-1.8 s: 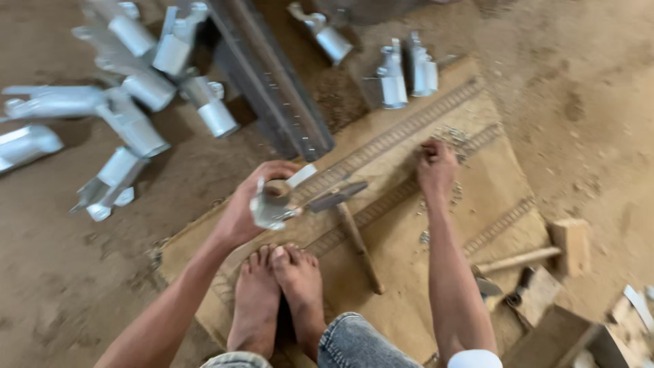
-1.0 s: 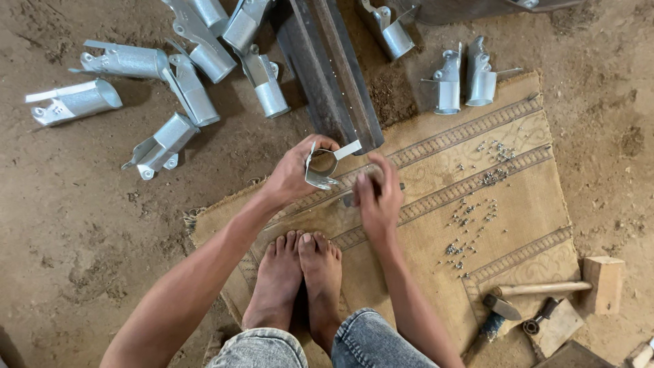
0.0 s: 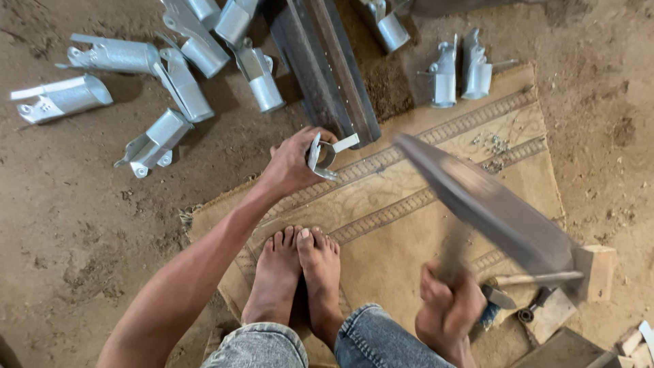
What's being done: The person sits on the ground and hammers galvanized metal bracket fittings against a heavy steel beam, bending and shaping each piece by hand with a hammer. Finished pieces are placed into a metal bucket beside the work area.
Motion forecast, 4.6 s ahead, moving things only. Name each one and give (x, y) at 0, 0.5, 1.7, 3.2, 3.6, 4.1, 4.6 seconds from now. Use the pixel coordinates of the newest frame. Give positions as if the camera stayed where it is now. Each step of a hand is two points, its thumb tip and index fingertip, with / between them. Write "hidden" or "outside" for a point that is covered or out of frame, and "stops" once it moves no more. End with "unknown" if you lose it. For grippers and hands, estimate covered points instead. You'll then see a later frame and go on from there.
wooden-handled cross-peen hammer: (465, 220) (533, 291) (403, 210) (352, 207) (321, 203) (321, 203) (345, 209)
galvanized bracket fitting: (324, 156) (320, 155) (308, 151) (398, 20) stops
galvanized bracket fitting: (116, 55) (116, 55) (116, 55) (266, 156) (288, 172) (310, 181) (319, 162)
left hand: (334, 180)/(334, 144) (331, 184)/(333, 145) (308, 175)/(309, 142) (230, 137)/(250, 144) (279, 182)/(258, 148) (293, 194)/(283, 156) (303, 172)/(287, 130)
right hand: (438, 281)/(430, 264) (446, 294)/(441, 272) (384, 236)/(388, 237) (388, 227)/(386, 218) (324, 146)/(323, 138) (328, 155)/(323, 145) (358, 245)/(372, 238)

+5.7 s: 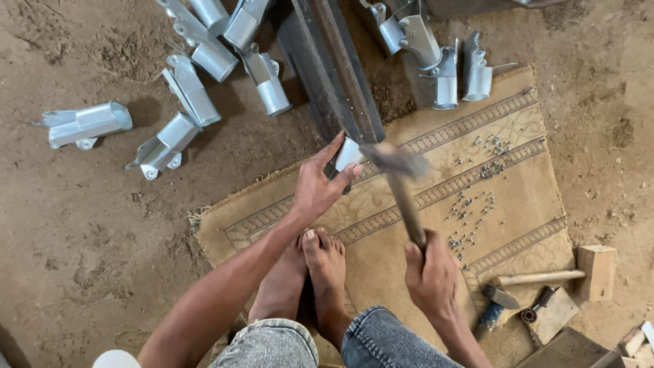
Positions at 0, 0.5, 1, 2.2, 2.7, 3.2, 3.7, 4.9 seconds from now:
wooden-handled cross-peen hammer: (403, 196) (420, 184) (432, 186) (431, 201) stops
galvanized bracket fitting: (420, 40) (420, 40) (420, 40) (420, 40) (447, 119) (373, 216) (365, 237) (428, 64)
galvanized bracket fitting: (346, 158) (362, 156) (373, 155) (359, 193) (352, 196) (324, 195) (324, 195) (340, 194)
left hand: (356, 171)/(339, 135) (373, 163)/(356, 128) (388, 165)/(364, 129) (373, 207)/(358, 168) (361, 181)/(359, 165) (352, 153)/(382, 178) (348, 178)/(367, 199) (339, 215)/(339, 201)
right hand: (412, 246)/(416, 244) (427, 245)/(435, 243) (427, 235)/(435, 235) (444, 88)/(482, 56) (480, 131)/(466, 108) (406, 219)/(371, 229) (391, 245)/(360, 249) (336, 235)/(342, 210)

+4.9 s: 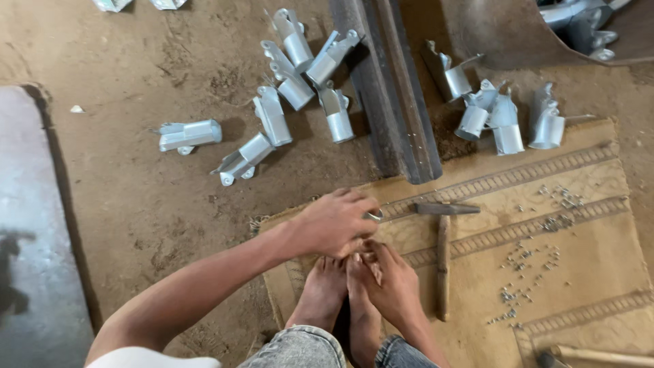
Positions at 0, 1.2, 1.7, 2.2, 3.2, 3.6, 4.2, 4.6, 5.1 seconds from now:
wooden-handled cross-peen hammer: (445, 245) (445, 245) (445, 245) (445, 245) (445, 245) (444, 247) (471, 232) (470, 222) (505, 245)
galvanized bracket fitting: (368, 225) (347, 278) (365, 300) (362, 207) (366, 188) (372, 190) (372, 188) stops
left hand: (365, 245)/(367, 232) (374, 226)/(373, 222) (352, 319)/(402, 280) (369, 228)/(382, 189) (373, 212)/(385, 177) (380, 211)/(388, 180) (376, 212)/(385, 180) stops
right hand: (358, 263)/(368, 241) (361, 270)/(368, 268) (370, 312)/(368, 330) (524, 255)/(526, 246) (408, 187)/(408, 181) (444, 289)/(453, 290) (463, 302)/(465, 293) (465, 297)/(469, 296) (487, 313)/(499, 307)

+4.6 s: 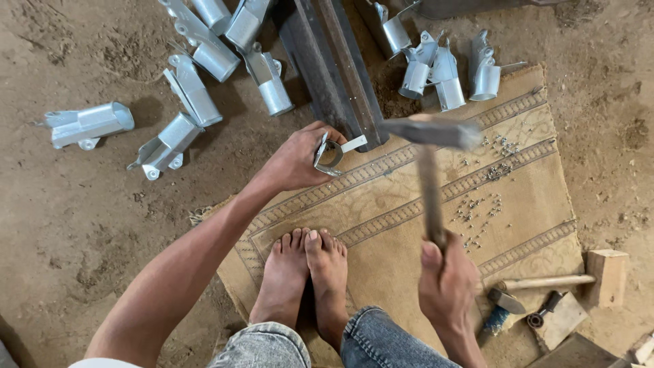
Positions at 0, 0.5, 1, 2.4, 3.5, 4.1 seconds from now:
wooden-handled cross-peen hammer: (429, 176) (465, 194) (405, 197) (390, 206) stops
galvanized bracket fitting: (328, 154) (327, 152) (327, 153) (384, 42) outside outside
galvanized bracket fitting: (90, 125) (90, 125) (90, 125) (90, 125) (329, 168) (335, 171)
left hand: (337, 178)/(341, 143) (335, 178)/(340, 144) (335, 178)/(340, 145) (136, 103)/(137, 56) (335, 177)/(322, 140) (340, 179)/(329, 142)
right hand: (431, 248)/(434, 246) (453, 259)/(462, 251) (395, 235)/(400, 236) (480, 155)/(474, 138) (364, 171)/(366, 166) (360, 151)/(362, 144)

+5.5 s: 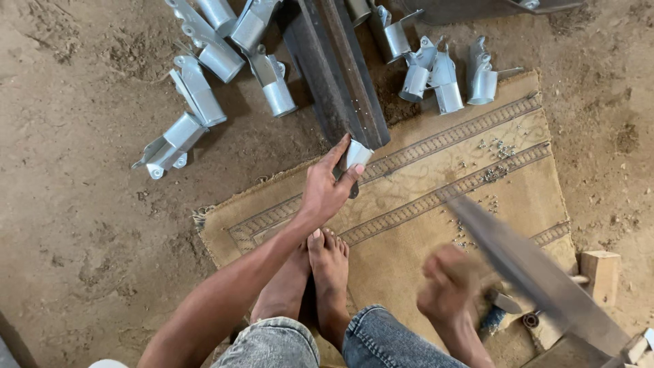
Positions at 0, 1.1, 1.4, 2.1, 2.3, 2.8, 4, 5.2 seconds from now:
wooden-handled cross-peen hammer: (506, 281) (449, 199) (407, 205) (424, 197) stops
galvanized bracket fitting: (356, 159) (357, 158) (358, 198) (340, 227) (332, 250) (344, 259) (323, 284) (323, 163)
left hand: (360, 168)/(344, 136) (362, 166)/(347, 133) (375, 222)/(365, 174) (377, 237)/(349, 175) (354, 225)/(332, 193) (331, 295)/(345, 235) (310, 321)/(357, 234) (340, 180)/(340, 144)
right hand: (425, 258)/(429, 254) (423, 240)/(423, 240) (395, 244)/(407, 225) (357, 237)/(357, 229) (344, 248)/(351, 234) (356, 258)/(359, 275) (348, 264)/(351, 279) (372, 172)/(371, 170)

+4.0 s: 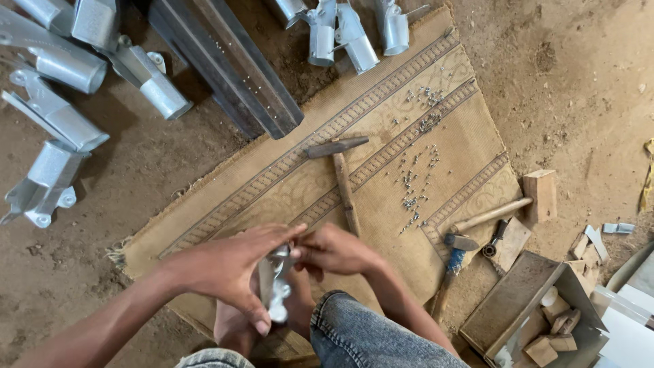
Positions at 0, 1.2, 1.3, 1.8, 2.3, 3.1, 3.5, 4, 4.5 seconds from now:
wooden-handled cross-peen hammer: (342, 181) (342, 181) (342, 181) (352, 179) (349, 169) (328, 156) (458, 274) (326, 181) (326, 181)
galvanized bracket fitting: (278, 281) (240, 158) (236, 157) (244, 158) (244, 156) (242, 152) (246, 149) (339, 8) (351, 2)
galvanized bracket fitting: (46, 184) (46, 184) (46, 184) (46, 184) (46, 184) (46, 184) (46, 184) (46, 184) (56, 168)
left hand: (261, 331)/(296, 224) (261, 174)/(249, 135) (252, 170)/(244, 133) (257, 168)/(250, 135) (259, 173)/(249, 139) (254, 167)/(249, 133) (256, 167)/(250, 136) (267, 71)/outside (81, 181)/(31, 154)
right hand: (293, 257)/(303, 269) (291, 157)/(291, 154) (277, 135)/(279, 131) (363, 217)/(363, 216) (372, 222)/(373, 219) (355, 221)/(363, 218) (422, 264)/(419, 236) (262, 220)/(267, 210) (240, 222)/(245, 199)

